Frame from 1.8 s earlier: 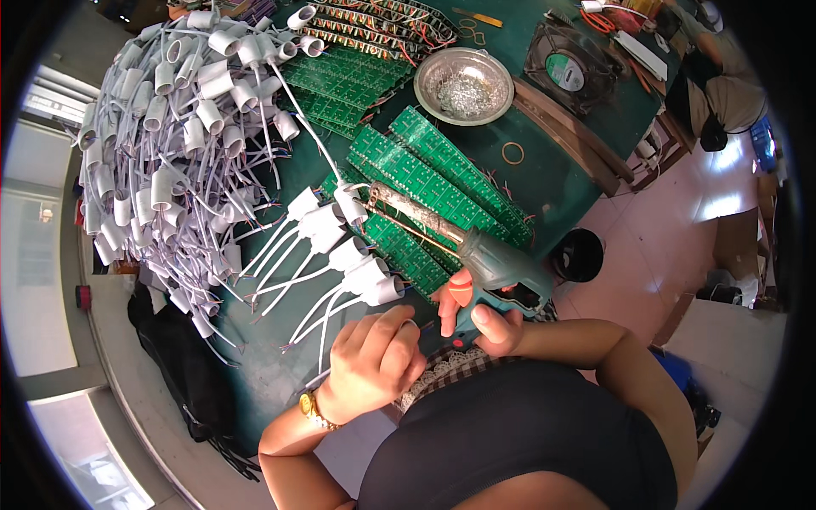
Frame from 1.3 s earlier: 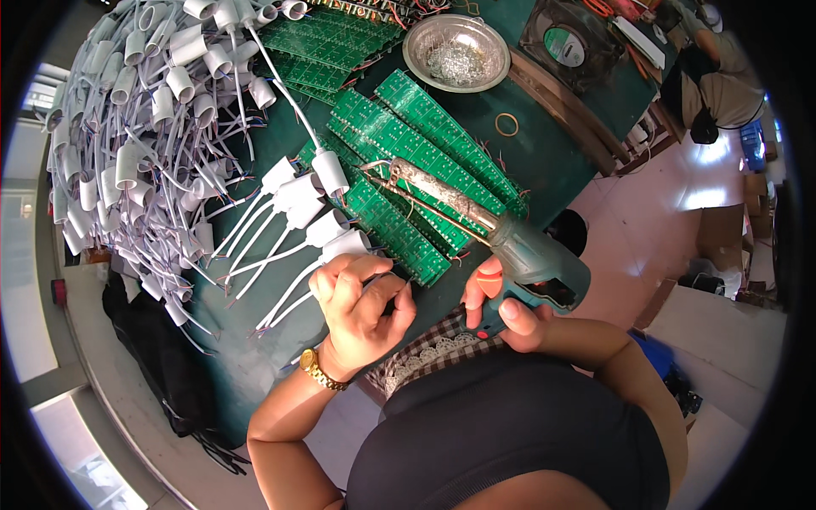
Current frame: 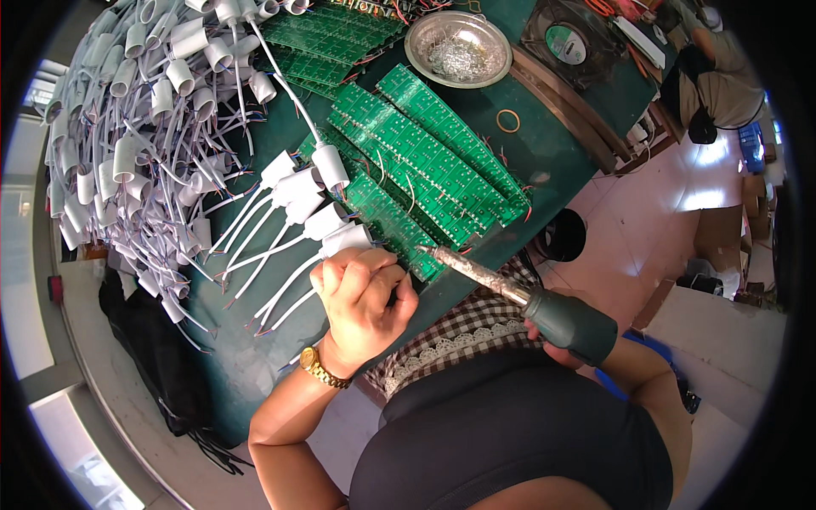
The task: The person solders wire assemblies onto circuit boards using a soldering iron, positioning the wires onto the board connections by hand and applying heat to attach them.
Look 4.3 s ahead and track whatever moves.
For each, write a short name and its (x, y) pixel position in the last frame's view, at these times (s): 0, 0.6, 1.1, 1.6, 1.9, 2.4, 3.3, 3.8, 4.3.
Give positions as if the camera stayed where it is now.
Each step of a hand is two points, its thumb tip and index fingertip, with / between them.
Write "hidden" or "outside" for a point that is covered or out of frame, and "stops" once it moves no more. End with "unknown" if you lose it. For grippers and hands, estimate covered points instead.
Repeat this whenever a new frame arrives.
dark green soldering gun: (551, 314) (547, 307) (541, 313) (546, 256) (495, 207) (479, 206) (548, 270) (562, 296) (553, 330)
right hand: (535, 342)/(528, 318) (548, 346)/(529, 326) (538, 351)/(525, 325) (546, 311)/(510, 276) (505, 268)/(458, 239) (486, 259)/(449, 231) (536, 316)/(513, 278) (546, 339)/(529, 311) (532, 356)/(530, 332)

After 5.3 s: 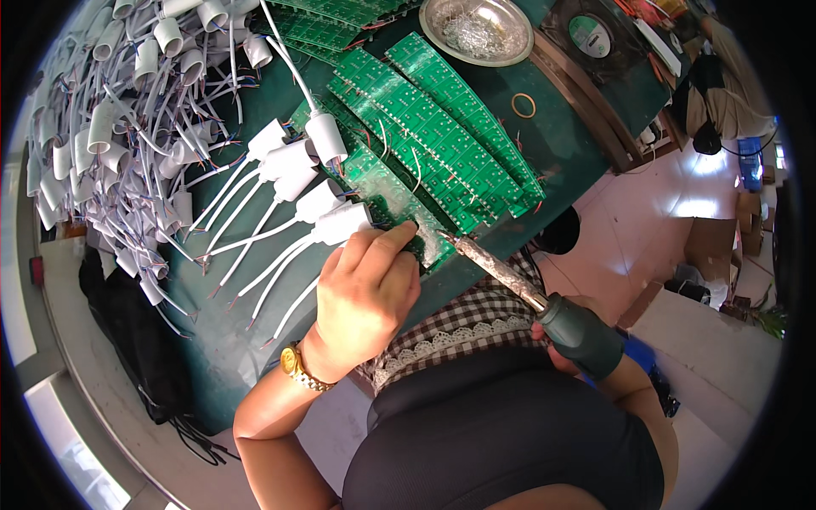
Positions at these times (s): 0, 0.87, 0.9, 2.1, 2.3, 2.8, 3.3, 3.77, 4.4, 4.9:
dark green soldering gun: (565, 323) (549, 325) (549, 325) (555, 207) (551, 198) (558, 212) (553, 215) (619, 216) (692, 232) (696, 227)
green circuit board with white wired sockets: (374, 186) (374, 185) (374, 185) (373, 185) (373, 185) (375, 180) (329, 218) outside outside outside
left hand: (402, 266)/(408, 257) (400, 272)/(403, 264) (400, 272)/(403, 264) (404, 268)/(407, 259) (403, 271)/(406, 259) (343, 211)/(339, 200) (244, 184)/(228, 166) unknown
right hand: (540, 353)/(538, 330) (525, 352)/(527, 331) (525, 350)/(526, 330) (549, 268)/(511, 225) (547, 253)/(515, 213) (548, 261)/(515, 217) (541, 262)/(512, 224) (600, 256)/(585, 211) (677, 240)/(673, 216) (684, 223)/(683, 206)

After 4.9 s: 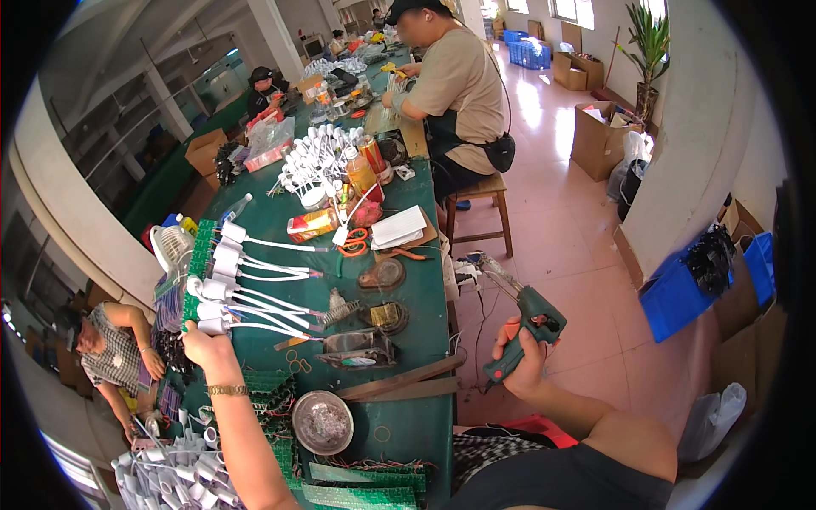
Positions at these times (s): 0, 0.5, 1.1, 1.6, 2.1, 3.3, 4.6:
dark green soldering gun: (535, 310) (568, 301) (523, 314) (467, 384) (423, 407) (413, 411) (410, 413)
green circuit board with white wired sockets: (204, 272) (277, 315) (265, 327) stops
left hand: (189, 318)/(191, 309) (273, 308)/(266, 294) (360, 490)/(342, 450) outside/(391, 484) outside/(383, 483) unknown
right hand: (523, 330)/(513, 319) (558, 316)/(547, 312) (525, 331)/(509, 329) (478, 404)/(452, 404) (436, 425)/(416, 427) (420, 430)/(405, 432) (420, 433)/(406, 433)

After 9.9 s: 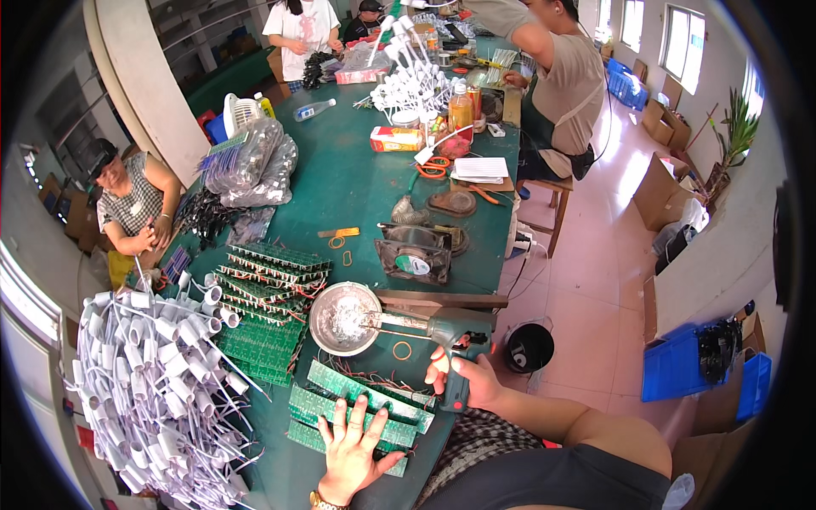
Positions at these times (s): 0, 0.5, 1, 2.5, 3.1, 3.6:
white lamp socket with cable: hidden hidden hidden hidden (168, 313) (112, 439)
left hand: (403, 456)/(386, 411) (403, 456)/(385, 411) (398, 455)/(382, 408) (331, 426)/(282, 404) (178, 333)/(177, 319) (98, 431)/(99, 422)
right hand: (455, 361)/(436, 357) (455, 361)/(435, 357) (452, 361)/(431, 357) (468, 348)/(449, 344) stops

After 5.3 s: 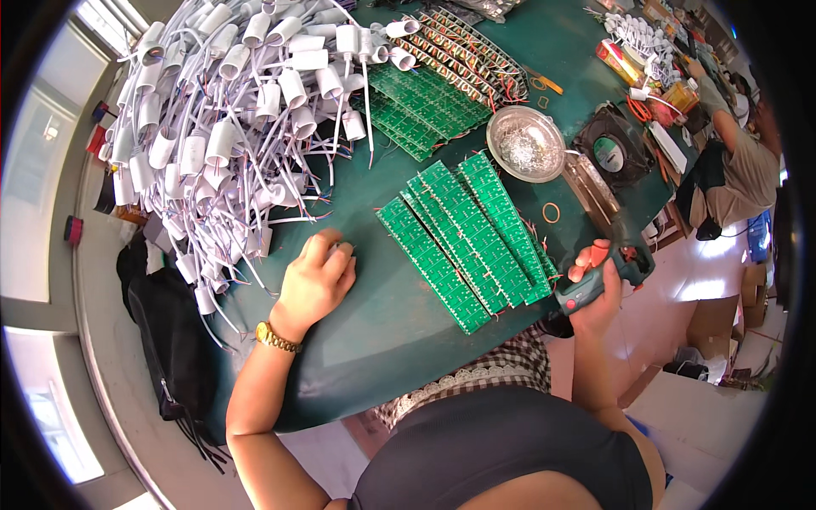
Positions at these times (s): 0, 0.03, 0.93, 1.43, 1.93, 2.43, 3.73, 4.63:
dark green soldering gun: (624, 249) (627, 249) (494, 241) (480, 257) (469, 260) (515, 261) (482, 255) (468, 265)
white lamp socket with cable: (334, 251) (333, 252) (363, 232) stops
left hand: (346, 261)/(347, 249) (346, 260)/(347, 249) (369, 225)/(366, 225) stops
right hand: (610, 262)/(598, 241) (613, 262)/(602, 241) (484, 298)/(475, 262) (471, 304)/(475, 289) (465, 296)/(463, 280) (487, 309)/(488, 274) (478, 310)/(469, 282) (463, 327)/(465, 301)

